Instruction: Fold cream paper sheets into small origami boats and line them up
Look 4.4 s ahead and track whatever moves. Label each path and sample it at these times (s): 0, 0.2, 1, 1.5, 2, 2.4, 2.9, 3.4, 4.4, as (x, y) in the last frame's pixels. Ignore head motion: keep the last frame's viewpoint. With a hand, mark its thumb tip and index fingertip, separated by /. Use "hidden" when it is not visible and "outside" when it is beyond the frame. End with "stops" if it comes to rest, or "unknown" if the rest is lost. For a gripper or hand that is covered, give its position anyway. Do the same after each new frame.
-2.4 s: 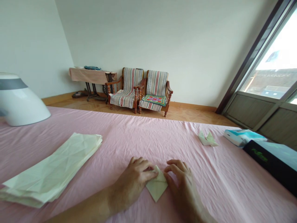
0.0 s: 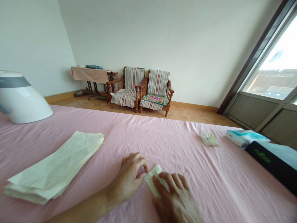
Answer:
small folded cream paper: (155, 179) (154, 179) (158, 182) (157, 186) (157, 185) (159, 183) (158, 182) (155, 180) (159, 179)
left hand: (142, 173)/(148, 174) (140, 175)/(154, 175) (151, 184)/(160, 179) (150, 184)/(164, 178) (153, 185)/(166, 178) (143, 183)/(161, 181) (146, 182)/(146, 187) (148, 181)/(146, 175) (146, 177)/(146, 177)
right hand: (156, 192)/(153, 178) (156, 196)/(153, 177) (166, 186)/(160, 178) (167, 178)/(158, 165) (162, 191)/(158, 176) (165, 190)/(164, 179) (167, 192)/(168, 179) (162, 189)/(155, 179) (169, 184)/(163, 174)

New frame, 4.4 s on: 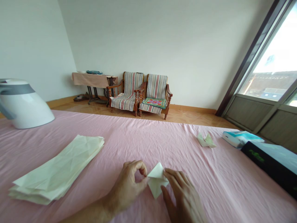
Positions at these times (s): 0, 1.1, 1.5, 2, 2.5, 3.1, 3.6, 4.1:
left hand: (145, 178)/(145, 178) (147, 176)/(151, 184) (151, 185)/(149, 194) (147, 189)/(144, 188) (146, 183)/(143, 187) (146, 182)/(143, 186) stops

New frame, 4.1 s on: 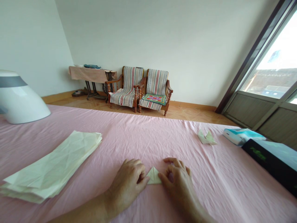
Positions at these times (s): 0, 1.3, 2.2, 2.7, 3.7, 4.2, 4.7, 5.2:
left hand: (146, 177)/(142, 182) (156, 178)/(156, 182) (155, 177)/(158, 180) (151, 177)/(160, 175) (146, 192)/(156, 185) (138, 195)/(148, 187) (139, 188)/(150, 187) (145, 192)/(152, 189)
right hand: (163, 173)/(164, 180) (162, 188)/(155, 180) (165, 192)/(156, 181) (160, 195)/(150, 180) (164, 197)/(154, 184) (165, 195)/(161, 183) (167, 192)/(158, 180) (163, 194)/(157, 183)

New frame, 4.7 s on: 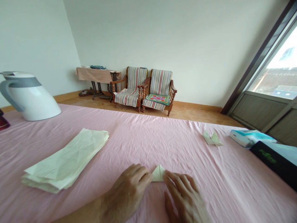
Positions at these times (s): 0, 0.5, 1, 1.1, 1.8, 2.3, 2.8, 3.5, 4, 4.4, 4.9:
small folded cream paper: (159, 174) (159, 174) (160, 174) (160, 174) (161, 177) (162, 177) (162, 176) (161, 175) (158, 172) (160, 173) (164, 171)
left hand: (146, 184)/(156, 184) (151, 189)/(158, 186) (146, 185)/(150, 185) (149, 185)/(152, 180) (150, 183)/(154, 184) (148, 179)/(152, 187) (147, 181)/(151, 187) (156, 174)/(159, 169) (158, 174)/(159, 170) (162, 175)/(163, 170) (161, 178)/(164, 172)
right hand: (173, 190)/(164, 178) (169, 191)/(162, 180) (174, 185)/(167, 181) (174, 186)/(167, 182) (173, 182)/(168, 177) (172, 182)/(168, 173) (172, 181)/(168, 173) (167, 174)/(168, 173) (159, 183)/(159, 180) (160, 182)/(160, 177) (160, 179)/(161, 177)

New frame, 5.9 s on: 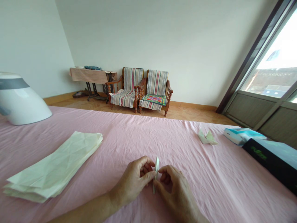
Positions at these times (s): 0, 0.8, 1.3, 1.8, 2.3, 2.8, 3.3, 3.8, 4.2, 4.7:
small folded cream paper: (156, 173) (157, 177) (156, 180) stops
left hand: (158, 172)/(156, 171) (153, 178)/(156, 175) (147, 178)/(154, 177) (149, 181)/(158, 183) (154, 186)/(156, 189) (151, 187)/(152, 193) (147, 183)/(158, 191) (143, 180)/(153, 191) (145, 187)/(159, 191) (147, 198)/(158, 194)
right hand: (157, 180)/(158, 179) (162, 180)/(162, 175) (163, 182)/(158, 177) (165, 185)/(154, 180) (163, 187)/(153, 184) (159, 191)/(154, 195) (164, 195)/(155, 197) (162, 201)/(151, 195) (163, 203)/(153, 209) (169, 199)/(157, 182)

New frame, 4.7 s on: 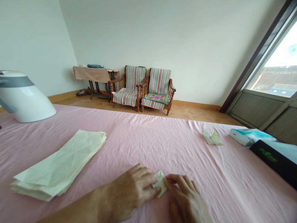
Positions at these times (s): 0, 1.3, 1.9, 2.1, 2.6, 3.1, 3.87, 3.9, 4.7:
left hand: (152, 199)/(163, 195) (150, 205)/(159, 202) (151, 203)/(162, 200) (154, 202)/(162, 201) (151, 178)/(157, 179) (157, 178)/(165, 181) (154, 179)/(162, 185) stops
right hand: (174, 200)/(162, 183) (167, 184)/(161, 169) (169, 188)/(162, 174) (166, 187)/(162, 178) (170, 175)/(168, 178) (166, 181)/(163, 184) (165, 181)/(161, 188) (165, 181)/(161, 188) (168, 184)/(165, 187)

